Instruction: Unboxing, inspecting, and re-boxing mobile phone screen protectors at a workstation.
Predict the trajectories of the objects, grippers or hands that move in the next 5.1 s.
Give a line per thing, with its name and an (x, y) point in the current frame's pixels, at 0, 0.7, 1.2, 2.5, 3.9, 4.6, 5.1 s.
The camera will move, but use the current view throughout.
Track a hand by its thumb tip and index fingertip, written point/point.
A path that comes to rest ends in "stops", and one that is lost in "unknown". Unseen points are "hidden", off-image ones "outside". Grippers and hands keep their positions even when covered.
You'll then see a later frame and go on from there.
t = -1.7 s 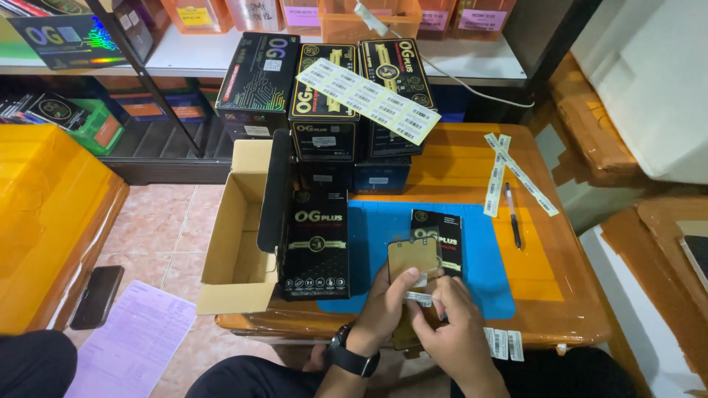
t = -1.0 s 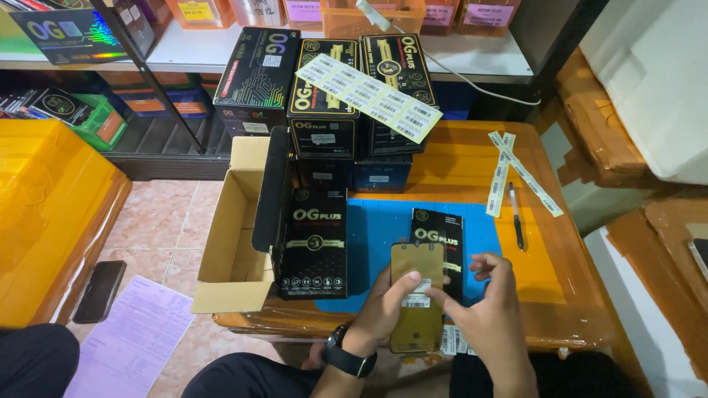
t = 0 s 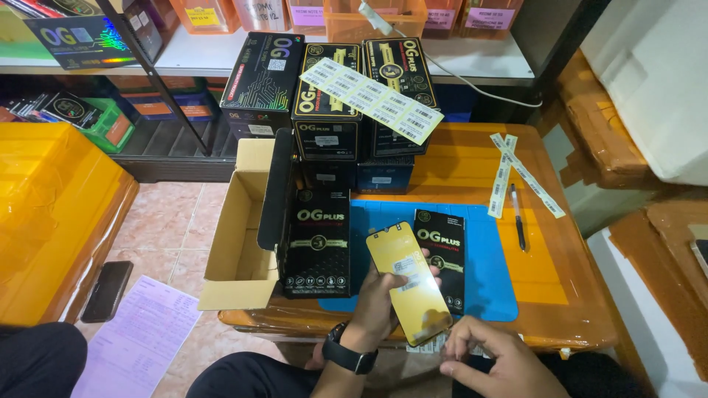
gold-backed phone screen panel: (408, 283) (394, 274) (403, 282) (524, 274) (571, 273) (585, 276) (562, 271)
black OG Plus sleeve: (442, 260) (442, 260) (442, 260) (442, 262) (444, 279) (447, 300) (461, 308)
gold-backed phone screen panel with black OG Plus front film: (408, 283) (394, 274) (403, 282) (524, 274) (571, 273) (585, 276) (562, 271)
left hand: (408, 279)/(420, 248) (396, 282)/(406, 244) (401, 300)/(417, 249) (451, 306)/(454, 258) (439, 317)/(428, 246) (455, 328)/(445, 270) (471, 346)/(455, 267)
right hand: (442, 363)/(456, 358) (400, 340)/(423, 279) (407, 342)/(423, 282) (502, 299)/(496, 296) (554, 298)/(558, 281) (565, 297)/(582, 273) (528, 296)/(529, 283)

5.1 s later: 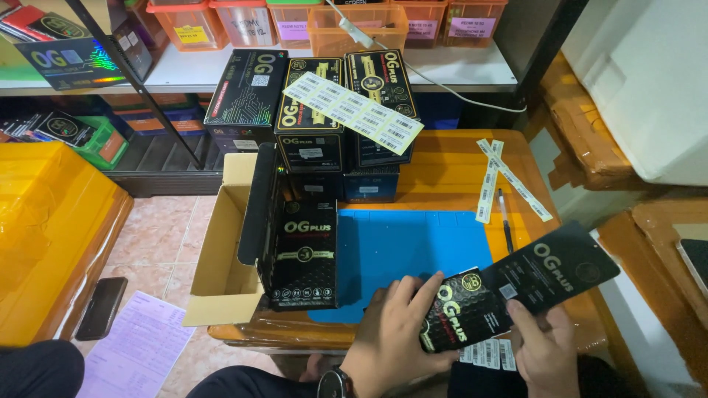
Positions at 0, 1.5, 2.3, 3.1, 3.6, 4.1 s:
black OG Plus sleeve: (448, 316) (446, 287) (549, 286) (537, 291) (528, 285) (531, 282)
left hand: (458, 354)/(440, 275) (433, 300)/(408, 249) (430, 309)/(428, 282) stops
right hand: (514, 302)/(515, 288) (430, 328)/(428, 298) (563, 290)/(586, 273) (552, 292)/(568, 274) (507, 301)/(552, 277) (509, 298)/(548, 272)

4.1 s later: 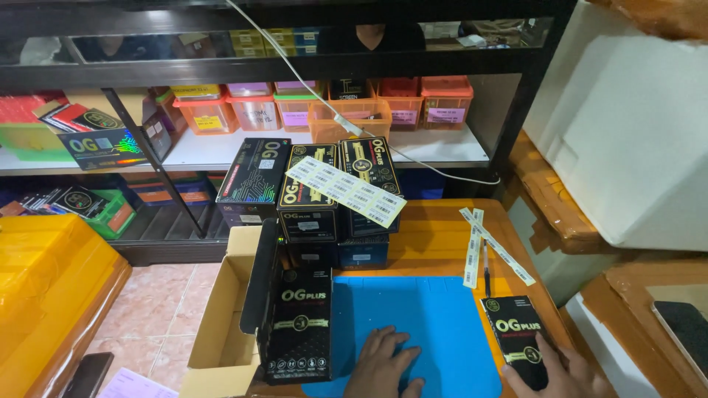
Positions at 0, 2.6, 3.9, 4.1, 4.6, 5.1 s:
black OG Plus sleeve: (523, 347) (525, 331) stops
black OG Plus sleeve: (301, 323) (406, 339) (424, 313) (426, 321) (441, 338) (437, 329)
left hand: (424, 381)/(420, 353) (373, 358)/(372, 355) (413, 345)/(381, 288) (413, 343)/(388, 289) (420, 351)/(396, 293) (421, 359)/(395, 297)
right hand: (503, 365)/(538, 336) (489, 312)/(481, 298) (486, 311)/(478, 305) (479, 328)/(471, 323) (500, 344)/(484, 332) (604, 297)/(618, 284)

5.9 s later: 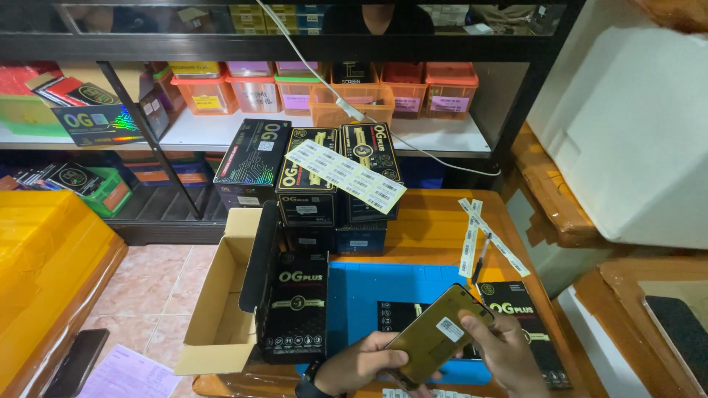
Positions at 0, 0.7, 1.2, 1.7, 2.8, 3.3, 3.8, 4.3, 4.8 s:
gold-backed phone screen panel: (439, 335) (384, 282) (385, 284) (387, 286) (384, 288) (385, 289) (385, 289) (384, 287) (380, 286)
left hand: (408, 353)/(433, 353) (386, 346)/(392, 290) (390, 347)/(392, 285) (384, 325)/(392, 285) (385, 331)/(386, 282) (386, 331)/(385, 280) (386, 334)/(386, 281) (384, 331)/(389, 284) (386, 330)/(384, 281)
right hand: (465, 317)/(452, 330) (420, 365)/(407, 354) (425, 380)/(397, 350) (427, 379)/(401, 350) (414, 372)/(401, 361) (413, 369)/(400, 358) (414, 365)/(400, 359) (422, 366)/(408, 327) (425, 365)/(406, 340)

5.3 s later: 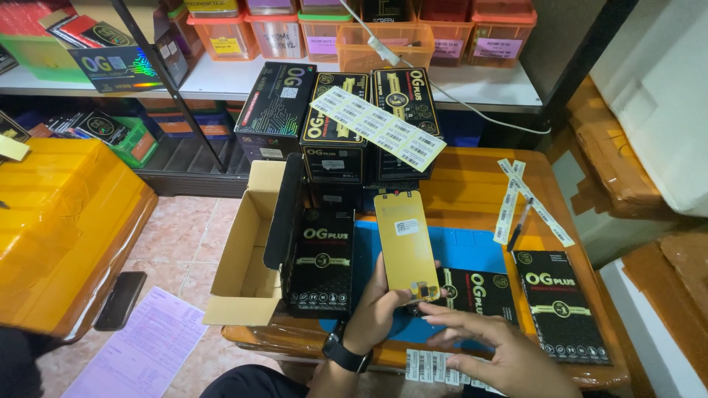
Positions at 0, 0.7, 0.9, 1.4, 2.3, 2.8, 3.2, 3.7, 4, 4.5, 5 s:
gold-backed phone screen panel: (406, 247) (406, 246) (416, 251) (429, 261) (428, 255) (425, 259) (446, 289) (464, 314) (469, 322) stops
left hand: (411, 292)/(409, 241) (410, 287)/(405, 237) (425, 292)/(422, 247) (438, 304)/(437, 255) (433, 293)/(418, 235) (428, 295)/(425, 239) (433, 322)/(455, 267) (436, 339)/(464, 284) (437, 342)/(469, 294) (436, 344)/(471, 300) (435, 343)/(467, 291)
right hand: (445, 358)/(420, 310) (458, 347)/(438, 312) (454, 316)/(468, 255) (416, 325)/(458, 255) (447, 316)/(462, 253) (464, 330)/(455, 294) (459, 348)/(451, 340) (497, 317)/(495, 310) (523, 306)/(526, 296) (521, 309)/(503, 275) (523, 301)/(498, 267)

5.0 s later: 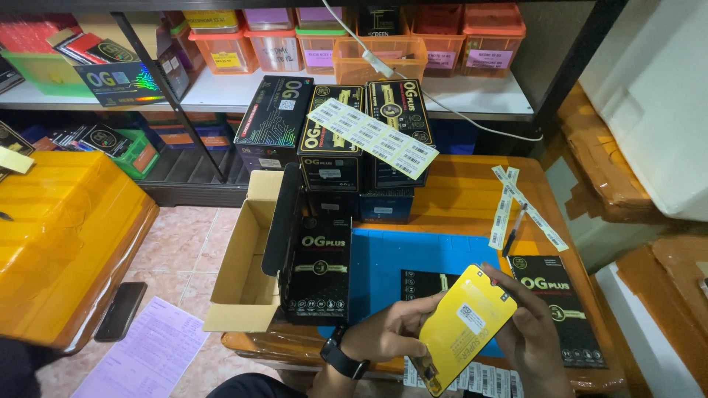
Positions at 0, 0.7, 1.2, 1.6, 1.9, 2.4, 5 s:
gold-backed phone screen panel: (465, 326) (461, 309) (442, 267) (450, 264) (452, 265) (448, 263) (468, 277)
left hand: (432, 347)/(463, 295) (434, 336)/(453, 277) (427, 307)/(421, 251) (450, 336)/(435, 262) (450, 324)/(448, 277) (441, 322)/(452, 311) unknown
right hand: (518, 305)/(494, 271) (511, 286)/(506, 262) (443, 315)/(475, 253) (451, 305)/(465, 255) (452, 302)/(451, 257) (456, 304)/(454, 260) (480, 317)/(476, 257)

